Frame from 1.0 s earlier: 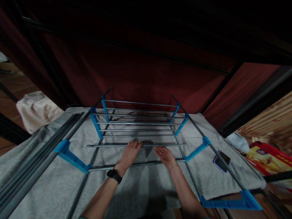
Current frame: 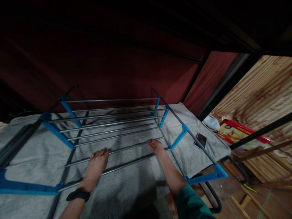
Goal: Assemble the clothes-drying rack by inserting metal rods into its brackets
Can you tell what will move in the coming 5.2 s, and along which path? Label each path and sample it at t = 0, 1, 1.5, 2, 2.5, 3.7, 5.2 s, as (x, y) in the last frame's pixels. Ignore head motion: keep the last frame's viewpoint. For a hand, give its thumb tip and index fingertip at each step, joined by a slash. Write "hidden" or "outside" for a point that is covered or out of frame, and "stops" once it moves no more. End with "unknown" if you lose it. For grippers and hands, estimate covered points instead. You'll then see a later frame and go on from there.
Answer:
left hand: (101, 158)/(110, 151) (79, 159)/(76, 159) unknown

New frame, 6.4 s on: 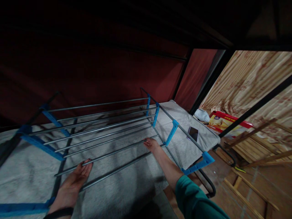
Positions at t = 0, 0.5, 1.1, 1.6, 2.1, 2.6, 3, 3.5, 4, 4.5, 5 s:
gray metal rod: (120, 150) (120, 150) (121, 151) (122, 150) (120, 152) (118, 151) (113, 147) (102, 138) (91, 123) (120, 138) (112, 152)
right hand: (145, 139)/(148, 138) (148, 137)/(153, 137) (147, 136)/(151, 137) (148, 136)/(151, 137) (148, 137)/(151, 138) (148, 139)/(152, 138) (149, 136)/(154, 137) (142, 141)/(145, 142) (129, 148)/(130, 147) (133, 142)/(136, 141) (144, 141)/(146, 139)

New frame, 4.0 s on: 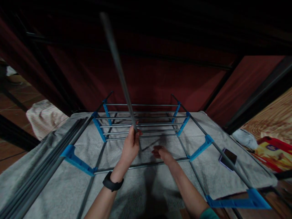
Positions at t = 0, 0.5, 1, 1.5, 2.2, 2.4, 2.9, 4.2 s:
gray metal rod: (133, 119) (149, 137) (139, 147) (141, 152) (144, 151) stops
left hand: (140, 133)/(139, 125) (138, 145)/(147, 136) (131, 151)/(139, 146) (130, 153)/(135, 151) (118, 154)/(120, 153) (117, 153)/(117, 154) (112, 154)/(110, 153) (115, 147)/(115, 149)
right hand: (153, 149)/(154, 148) (159, 144)/(161, 143) (168, 147)/(171, 146) (173, 147)/(178, 150) (175, 146)/(178, 146) (173, 145)/(177, 145) (173, 143)/(177, 145) (174, 147)/(176, 146)

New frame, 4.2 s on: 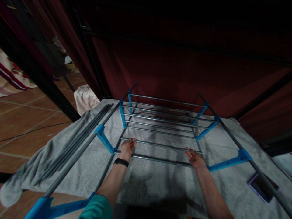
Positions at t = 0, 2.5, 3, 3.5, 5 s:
gray metal rod: (158, 145) (170, 149) (171, 152) (169, 148) (181, 176)
right hand: (189, 150)/(192, 150) (190, 140)/(192, 147) (189, 141)/(193, 147) (189, 144)/(192, 148) (195, 171)/(195, 175)

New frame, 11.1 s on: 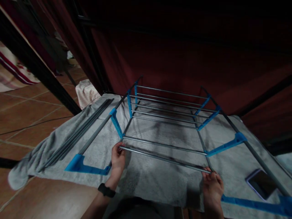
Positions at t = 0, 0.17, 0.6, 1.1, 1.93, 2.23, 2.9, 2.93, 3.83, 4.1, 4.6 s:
gray metal rod: (160, 157) (159, 158) (160, 157) (161, 158) (159, 155) (158, 155) (159, 156) (159, 156) (167, 138) (174, 149) (162, 155)
left hand: (125, 147)/(121, 145) (124, 146)/(119, 145) (130, 146)/(126, 147) (135, 147)/(130, 149) (133, 149)/(132, 149) unknown
right hand: (210, 171)/(213, 176) (210, 172)/(213, 175) (209, 172)/(213, 176) (210, 173)/(215, 179) (197, 163)/(199, 167) (194, 161)/(197, 165) (194, 160)/(196, 165) (194, 160)/(196, 165) (170, 159)/(168, 160) (183, 159)/(183, 157) (194, 159)/(195, 162)

